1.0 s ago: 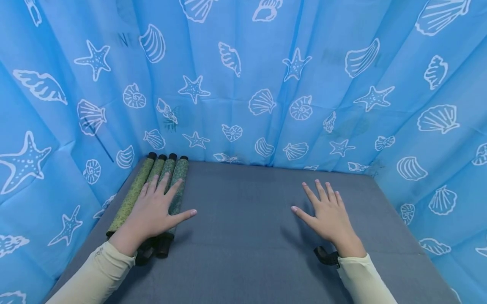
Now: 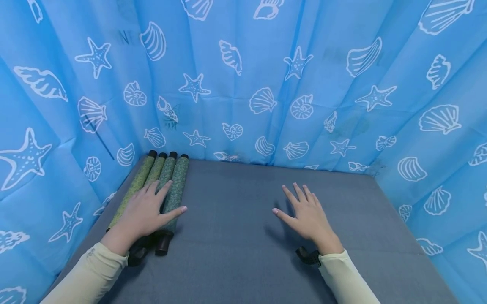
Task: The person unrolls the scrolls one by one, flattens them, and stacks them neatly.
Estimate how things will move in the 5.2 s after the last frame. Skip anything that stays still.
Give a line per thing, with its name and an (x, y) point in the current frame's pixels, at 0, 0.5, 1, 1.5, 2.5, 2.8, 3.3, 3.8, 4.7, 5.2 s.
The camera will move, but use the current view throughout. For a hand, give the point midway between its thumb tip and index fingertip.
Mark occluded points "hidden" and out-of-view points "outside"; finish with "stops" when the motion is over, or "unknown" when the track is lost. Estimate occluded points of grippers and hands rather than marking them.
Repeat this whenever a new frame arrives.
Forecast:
left hand: (181, 194) (176, 193) (175, 194) (173, 193) (170, 194) stops
right hand: (284, 198) (272, 200) (263, 201) (256, 202) (231, 206) (221, 207) (202, 208) (183, 203) (175, 197) (171, 199)

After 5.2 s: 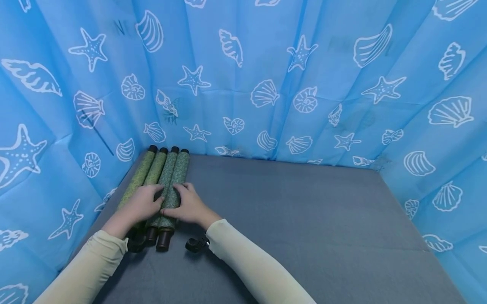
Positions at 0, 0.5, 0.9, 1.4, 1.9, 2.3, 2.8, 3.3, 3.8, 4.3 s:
dark green scroll: (171, 189) (174, 190) (176, 191) (177, 191) (180, 191) (194, 191) (216, 192) (236, 193) (250, 197) (261, 200)
left hand: (169, 192) (172, 193) (177, 195) (179, 195) (182, 195) (195, 193) (219, 195) (240, 198) (254, 201) (266, 205)
right hand: (172, 195) (177, 195) (182, 196) (184, 197) (187, 196) (201, 195) (225, 197) (245, 201) (259, 205) (271, 209)

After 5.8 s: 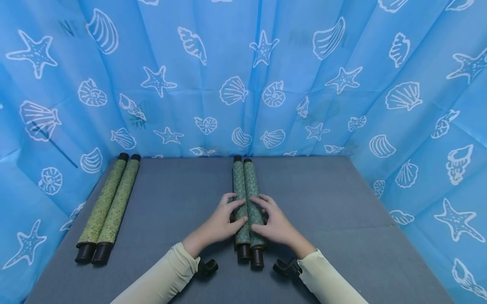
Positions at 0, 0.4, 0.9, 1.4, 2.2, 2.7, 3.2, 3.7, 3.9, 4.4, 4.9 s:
left hand: (251, 208) (251, 210) (251, 214) (249, 217) (249, 220) (248, 219) (248, 218) (247, 217) (246, 214) (239, 218) (239, 216)
right hand: (256, 210) (256, 210) (255, 212) (256, 213) (256, 210) (256, 210) (259, 210) (259, 212) (261, 212) (267, 212) (272, 209)

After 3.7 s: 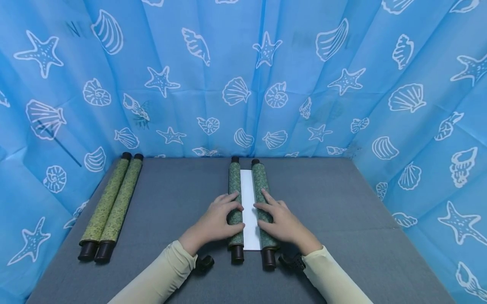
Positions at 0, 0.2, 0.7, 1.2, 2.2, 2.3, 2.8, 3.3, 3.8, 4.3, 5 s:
left hand: (249, 217) (247, 214) (241, 218) (241, 216) (235, 215) (234, 215) (232, 215) (227, 213) (222, 212) (222, 215) (218, 219)
right hand: (260, 212) (263, 212) (269, 213) (273, 210) (284, 211) (283, 212) (287, 212) (293, 212) (299, 212) (300, 213) (305, 215)

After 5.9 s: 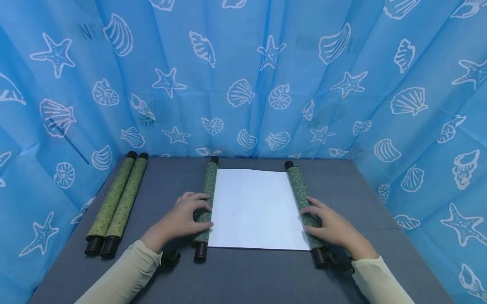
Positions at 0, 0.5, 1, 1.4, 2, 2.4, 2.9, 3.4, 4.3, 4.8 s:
left hand: (217, 218) (213, 215) (217, 217) (218, 217) (214, 213) (209, 211) (202, 210) (196, 209) (197, 213) (190, 213)
right hand: (306, 221) (312, 218) (311, 216) (310, 218) (313, 216) (317, 214) (321, 219) (324, 222) (331, 222) (333, 222)

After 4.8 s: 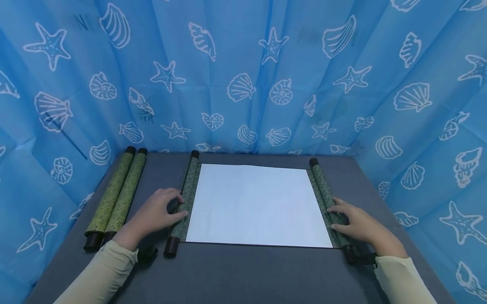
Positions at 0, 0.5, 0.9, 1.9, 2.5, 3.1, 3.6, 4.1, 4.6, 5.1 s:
left hand: (189, 209) (185, 206) (185, 206) (185, 208) (183, 208) (185, 209) (188, 209) (188, 209) (187, 210) (176, 210)
right hand: (333, 219) (335, 220) (337, 219) (339, 218) (341, 218) (340, 218) (339, 219) (338, 220) (336, 214) (317, 205)

